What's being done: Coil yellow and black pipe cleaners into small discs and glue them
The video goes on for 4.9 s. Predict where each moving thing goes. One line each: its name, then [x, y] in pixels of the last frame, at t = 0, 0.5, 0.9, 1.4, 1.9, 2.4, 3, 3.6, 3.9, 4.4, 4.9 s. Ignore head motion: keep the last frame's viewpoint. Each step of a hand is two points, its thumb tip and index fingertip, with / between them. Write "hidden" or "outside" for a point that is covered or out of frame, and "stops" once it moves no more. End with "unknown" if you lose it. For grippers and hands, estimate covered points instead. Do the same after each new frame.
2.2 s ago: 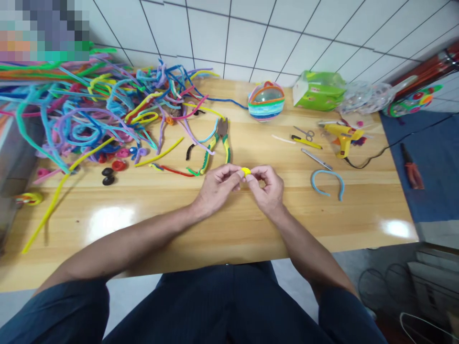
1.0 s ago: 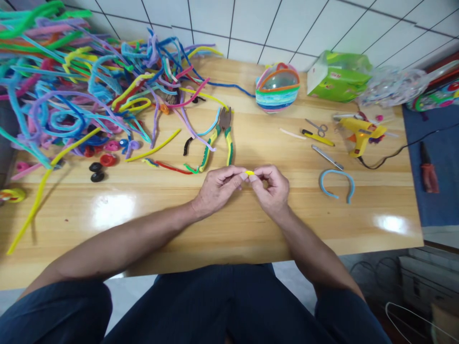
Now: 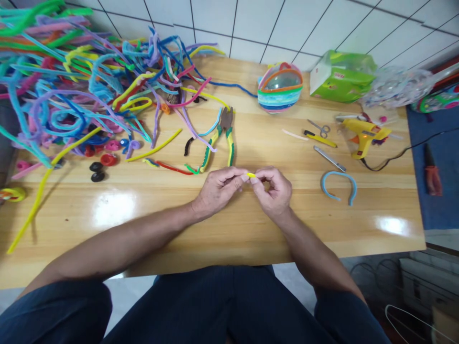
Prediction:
small yellow pipe cleaner coil: [251, 176] [262, 206] [260, 195] [256, 186] [255, 182] [252, 180] [253, 179] [253, 178] [252, 178] [252, 177] [249, 175]
left hand: [250, 178]/[253, 178] [253, 205]/[270, 199] [251, 197]/[267, 191] [250, 189]/[262, 182] [249, 185]/[258, 182] [249, 182]/[260, 177] [248, 182]/[253, 180] [249, 181]/[250, 180] [249, 181]/[251, 180] [249, 180]/[248, 181] [246, 176]/[244, 179]
right hand: [253, 177]/[252, 180] [260, 205]/[259, 211] [254, 195]/[255, 191] [253, 188]/[252, 189] [254, 183]/[253, 185] [252, 181]/[252, 184] [252, 180]/[252, 182] stops

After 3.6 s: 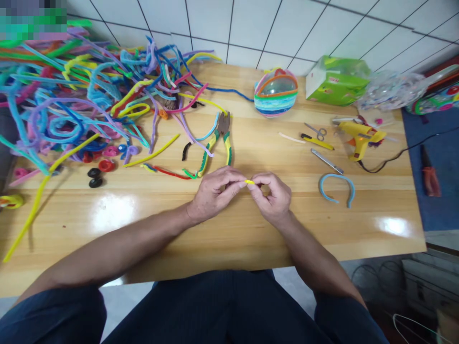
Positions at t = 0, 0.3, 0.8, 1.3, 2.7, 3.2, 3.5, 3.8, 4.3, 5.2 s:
small yellow pipe cleaner coil: [250, 183] [249, 182] [249, 182] [246, 179] [241, 166] [185, 76] [252, 172] [42, 73] [288, 193] [267, 94]
left hand: [246, 185]/[247, 184] [246, 185]/[248, 184] [246, 185]/[245, 186] [243, 180]/[241, 184] [245, 166]/[235, 171] [185, 75]/[171, 80] [263, 178]/[242, 177] [53, 80]/[33, 106] [291, 182]/[271, 187] [271, 89]/[251, 113]
right hand: [249, 183]/[250, 185] [249, 183]/[250, 186] [248, 183]/[249, 186] [247, 183]/[248, 184] [257, 170]/[253, 178] [305, 158]/[303, 134] [230, 197]/[234, 185] [397, 191]/[385, 201] [237, 201]/[234, 203] [288, 113]/[281, 110]

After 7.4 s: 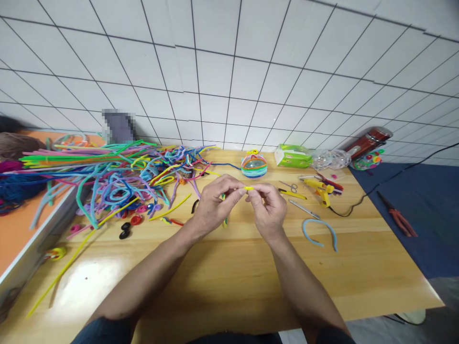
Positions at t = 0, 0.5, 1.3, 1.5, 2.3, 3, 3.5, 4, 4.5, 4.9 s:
small yellow pipe cleaner coil: [249, 189] [250, 191] [250, 190] [250, 190] [244, 186] [241, 224] [237, 216] [232, 213] [234, 198] [232, 199]
left hand: [246, 191]/[245, 194] [248, 193]/[247, 196] [248, 193]/[246, 196] [248, 193]/[246, 196] [247, 190]/[240, 190] [238, 226]/[239, 227] [236, 218]/[233, 221] [232, 215]/[229, 217] [235, 197]/[230, 201] [231, 200]/[229, 204]
right hand: [250, 190]/[247, 190] [250, 192]/[249, 191] [250, 192]/[249, 191] [250, 192]/[249, 191] [247, 187]/[246, 187] [252, 203]/[245, 208] [250, 195]/[246, 201] [247, 195]/[243, 202] [250, 192]/[246, 197] [236, 207]/[239, 199]

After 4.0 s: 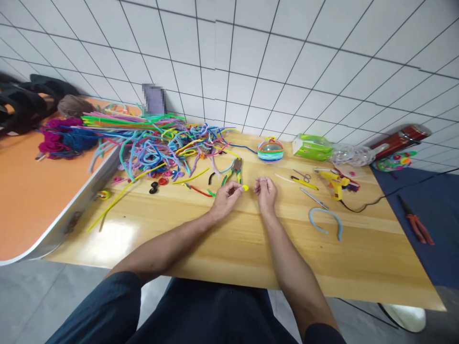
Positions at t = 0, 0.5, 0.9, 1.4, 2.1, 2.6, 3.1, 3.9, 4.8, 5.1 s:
small yellow pipe cleaner coil: [245, 188] [250, 174] [247, 177] [245, 173] [248, 176] [249, 179] stops
left hand: [246, 189]/[242, 192] [251, 172]/[246, 177] [247, 176]/[244, 181] [245, 174]/[242, 177] [247, 176]/[245, 180] [248, 177]/[246, 182] [251, 180]/[249, 184] stops
right hand: [262, 175]/[256, 182] [266, 169]/[261, 175] [250, 184]/[253, 178] [243, 195]/[245, 184] [243, 192]/[247, 191] [249, 181]/[247, 184] [250, 180]/[249, 185] [250, 180]/[250, 184] [261, 184]/[256, 178] [260, 181]/[256, 178]

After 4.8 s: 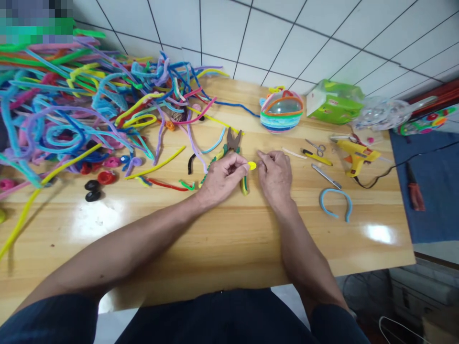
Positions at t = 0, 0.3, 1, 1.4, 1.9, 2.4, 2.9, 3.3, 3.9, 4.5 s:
right hand: [262, 163]/[255, 153] [261, 158]/[256, 154] [265, 159]/[259, 157] [264, 156]/[262, 157] [262, 161]/[264, 155] [263, 161]/[267, 156] [259, 164]/[261, 160] [284, 158]/[281, 156] outside [244, 191]/[245, 183]

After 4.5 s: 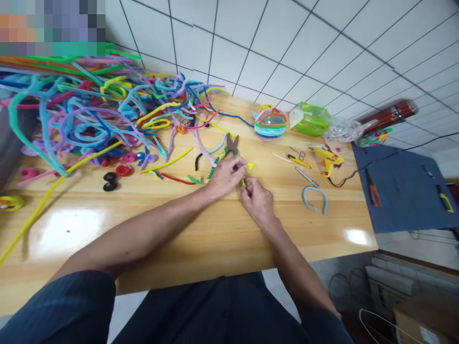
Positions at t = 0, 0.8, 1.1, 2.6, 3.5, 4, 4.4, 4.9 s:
small yellow pipe cleaner coil: [250, 166] [247, 151] [232, 136] [248, 162] stops
left hand: [246, 167]/[245, 170] [247, 151]/[241, 156] [231, 133]/[227, 140] [247, 162]/[244, 166] [253, 165]/[245, 169] stops
right hand: [241, 187]/[241, 181] [244, 185]/[249, 176] [247, 169]/[247, 166] [239, 167]/[237, 162] [250, 164]/[246, 168] [249, 164]/[250, 164] stops

